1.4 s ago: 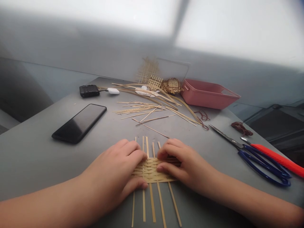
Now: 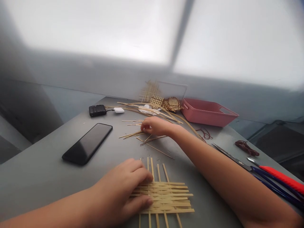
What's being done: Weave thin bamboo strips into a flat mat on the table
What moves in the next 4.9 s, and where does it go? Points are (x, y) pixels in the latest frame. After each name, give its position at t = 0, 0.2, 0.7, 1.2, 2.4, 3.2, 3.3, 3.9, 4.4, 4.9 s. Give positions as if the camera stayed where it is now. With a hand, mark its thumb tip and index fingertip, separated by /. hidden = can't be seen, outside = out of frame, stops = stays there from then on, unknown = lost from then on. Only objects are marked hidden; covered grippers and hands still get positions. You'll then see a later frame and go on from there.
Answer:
woven bamboo mat: (157, 197) (156, 197) (155, 200) (150, 200) (151, 199) (148, 216) (149, 217) (151, 226) outside outside
thin bamboo strip: hidden hidden (133, 127) (149, 127) (171, 166) (173, 173) (175, 167) (173, 178) (169, 188) (169, 190)
left hand: (148, 200)/(152, 190) (148, 199)/(152, 187) (146, 194)/(147, 190) (141, 175)/(145, 183) (149, 180)/(134, 171) (158, 191)/(157, 187) (159, 192)/(157, 188) (160, 197)/(160, 192) (165, 204)/(155, 199) (159, 188)/(148, 192)
right hand: (141, 132)/(142, 131) (140, 133)/(140, 132) (140, 129)/(141, 129) (153, 128)/(152, 130) (168, 182)/(172, 187) (166, 201)/(176, 199) (171, 177)/(171, 187) (173, 178)/(172, 182) (170, 187)/(171, 189) (171, 189)/(178, 184)

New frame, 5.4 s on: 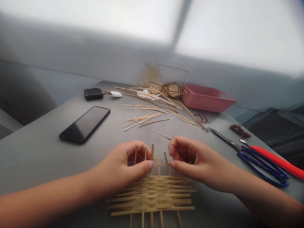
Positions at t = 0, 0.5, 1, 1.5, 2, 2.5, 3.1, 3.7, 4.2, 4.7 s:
woven bamboo mat: (152, 193) (151, 193) (150, 192) (149, 192) (153, 183) (157, 178) (157, 177) (153, 173) stops
thin bamboo strip: (166, 164) (166, 164) (166, 162) (160, 163) (160, 156) (156, 150) (155, 149) (151, 151) (152, 150) (154, 150)
left hand: (157, 163)/(148, 167) (157, 154)/(149, 167) (154, 147)/(148, 166) (156, 147)/(152, 161) (155, 145)/(150, 145) (156, 168)/(152, 144) (155, 167)/(150, 144) (148, 176)/(148, 153) stops
right hand: (167, 165)/(172, 159) (165, 163)/(170, 159) (170, 160)/(175, 168) (165, 162)/(170, 167) (166, 156)/(167, 161) (170, 151)/(167, 141) (170, 153)/(169, 153) (185, 208)/(157, 160) (181, 205)/(159, 149) (171, 165)/(168, 153)

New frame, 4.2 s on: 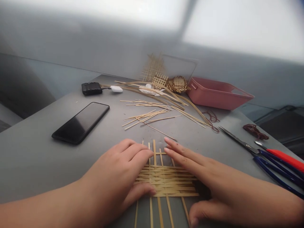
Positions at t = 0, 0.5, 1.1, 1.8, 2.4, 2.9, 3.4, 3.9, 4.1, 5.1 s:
thin bamboo strip: (156, 153) (158, 153) (158, 162) (157, 166) hidden hidden hidden hidden hidden hidden
bunch of short bamboo strips: (146, 114) (146, 114) (146, 114) (146, 114) (146, 114) (146, 114) (146, 114) (146, 114) (141, 117) (148, 121)
left hand: (151, 184)/(154, 158) (150, 184)/(154, 159) (150, 186)/(155, 166) (147, 187)/(149, 175) (147, 182)/(155, 172) (151, 197)/(152, 183) (152, 197)/(153, 179) (152, 192)/(152, 175) (148, 181)/(150, 169) (148, 181)/(150, 177)
right hand: (192, 225)/(165, 152) (179, 172)/(175, 157) (176, 174)/(181, 170) (177, 174)/(180, 174) (172, 204)/(170, 177) (170, 196)/(171, 180) (171, 203)/(169, 178) (155, 109)/(150, 110) (147, 115)/(145, 117) (160, 133)/(151, 112)

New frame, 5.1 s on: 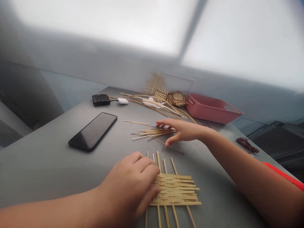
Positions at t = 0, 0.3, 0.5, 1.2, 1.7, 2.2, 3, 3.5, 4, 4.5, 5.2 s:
woven bamboo mat: (162, 189) (163, 189) (163, 190) (163, 193) (163, 192) (161, 191) (164, 190) (164, 189) (165, 190) (167, 193) (164, 196)
bunch of short bamboo strips: (153, 132) (155, 134) (156, 134) (169, 105) (174, 106) (154, 119) (152, 134) (156, 138) stops
thin bamboo strip: hidden hidden hidden hidden hidden hidden hidden (152, 124) (172, 140) (175, 156) (176, 155)
left hand: (155, 186)/(156, 184) (157, 185)/(158, 184) (157, 185)/(157, 184) (157, 187)/(158, 185) (156, 188)/(158, 184) (155, 187)/(155, 185) (155, 182)/(155, 183) (156, 182)/(155, 183) (156, 172)/(155, 172) (161, 160)/(157, 157) (166, 171)/(149, 148)
right hand: (164, 144)/(155, 124) (161, 145)/(158, 133) (164, 142)/(160, 136) (158, 99)/(158, 101) (174, 89)/(172, 101) (144, 127)/(152, 125) (154, 130)/(155, 131) (157, 126)/(158, 129) (174, 142)/(180, 148) (173, 165)/(186, 171) (172, 162)/(186, 173)

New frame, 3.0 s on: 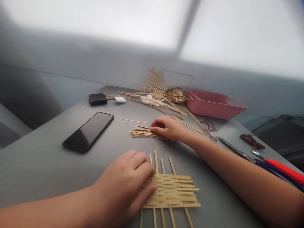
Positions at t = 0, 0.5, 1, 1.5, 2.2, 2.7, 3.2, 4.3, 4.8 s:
woven bamboo mat: (159, 191) (158, 191) (159, 192) (162, 195) (158, 198) (157, 202) (158, 206) (159, 201) (159, 199)
thin bamboo strip: hidden (149, 122) (168, 139) (172, 155) (172, 155) (175, 159) (170, 168) (164, 169) (166, 168)
left hand: (150, 183)/(150, 184) (150, 184)/(150, 185) (149, 173)/(149, 173) (155, 161)/(152, 157) (160, 173)/(145, 147) (159, 173)/(151, 159) (161, 176)/(153, 165) stops
right hand: (151, 129)/(152, 130) (154, 124)/(155, 127) (171, 140)/(177, 147) (169, 165)/(183, 171) (168, 162)/(183, 173) (180, 159)/(189, 169) (173, 169)/(179, 176) (174, 169)/(167, 152) (175, 167)/(175, 161)

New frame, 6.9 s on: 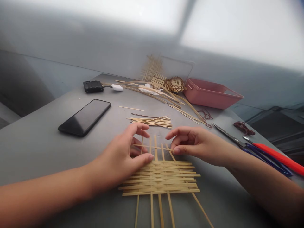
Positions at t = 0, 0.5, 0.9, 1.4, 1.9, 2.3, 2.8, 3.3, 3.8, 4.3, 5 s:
thin bamboo strip: (153, 148) (157, 152) (158, 153) (157, 162) (159, 162) hidden hidden hidden hidden hidden hidden
left hand: (152, 152)/(148, 130) (152, 168)/(153, 149) (151, 169)/(152, 156) (150, 168)/(149, 167) (150, 168)/(149, 166) (149, 169)/(149, 165) (151, 169)/(156, 168) (172, 186)/(174, 183) outside/(184, 202) (181, 223)/(180, 205) (184, 215)/(184, 205)
right hand: (170, 150)/(167, 142) (174, 153)/(178, 156) (175, 152)/(179, 158) (165, 171)/(169, 169) (169, 157)/(162, 152) (171, 155)/(165, 159) (168, 155)/(167, 158) (171, 158)/(170, 158) (168, 156)/(170, 155) (166, 156)/(167, 155) (166, 154)/(167, 150)

